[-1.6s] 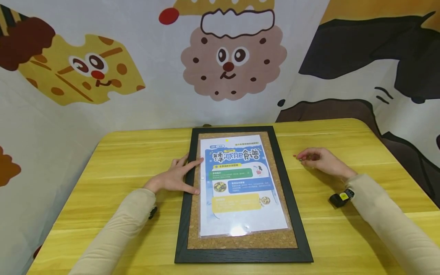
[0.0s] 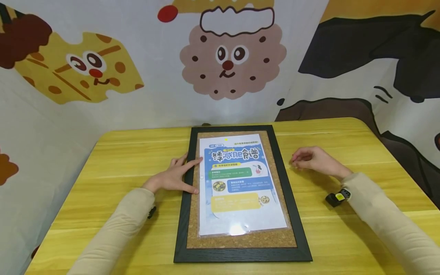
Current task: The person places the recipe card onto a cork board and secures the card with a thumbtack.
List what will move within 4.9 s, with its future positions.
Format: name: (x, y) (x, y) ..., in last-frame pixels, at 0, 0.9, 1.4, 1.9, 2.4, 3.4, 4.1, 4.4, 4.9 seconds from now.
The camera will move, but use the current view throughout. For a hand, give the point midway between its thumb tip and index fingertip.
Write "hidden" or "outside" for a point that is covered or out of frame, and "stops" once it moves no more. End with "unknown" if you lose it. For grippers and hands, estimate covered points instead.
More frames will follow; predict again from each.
teal thumbtack: (291, 162) (272, 165) (267, 167) stops
right hand: (295, 163) (275, 167) (269, 169) stops

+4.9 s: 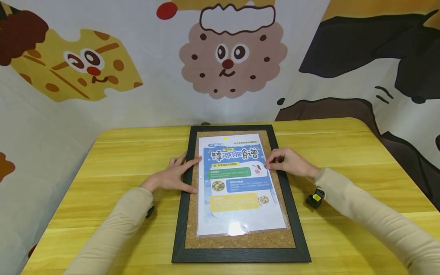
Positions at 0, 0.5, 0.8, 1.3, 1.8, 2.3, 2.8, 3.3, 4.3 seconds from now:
right hand: (268, 167) (267, 168) (267, 168) (269, 167) (279, 162) (290, 155) (296, 154) (295, 156) (296, 158)

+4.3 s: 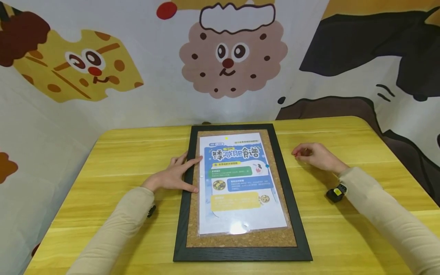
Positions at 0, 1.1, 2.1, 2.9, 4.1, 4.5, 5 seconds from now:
red thumbtack: (295, 154) (278, 158) (258, 181) (248, 200) (244, 222) stops
right hand: (297, 156) (281, 160) (260, 184) (249, 205) (245, 229) stops

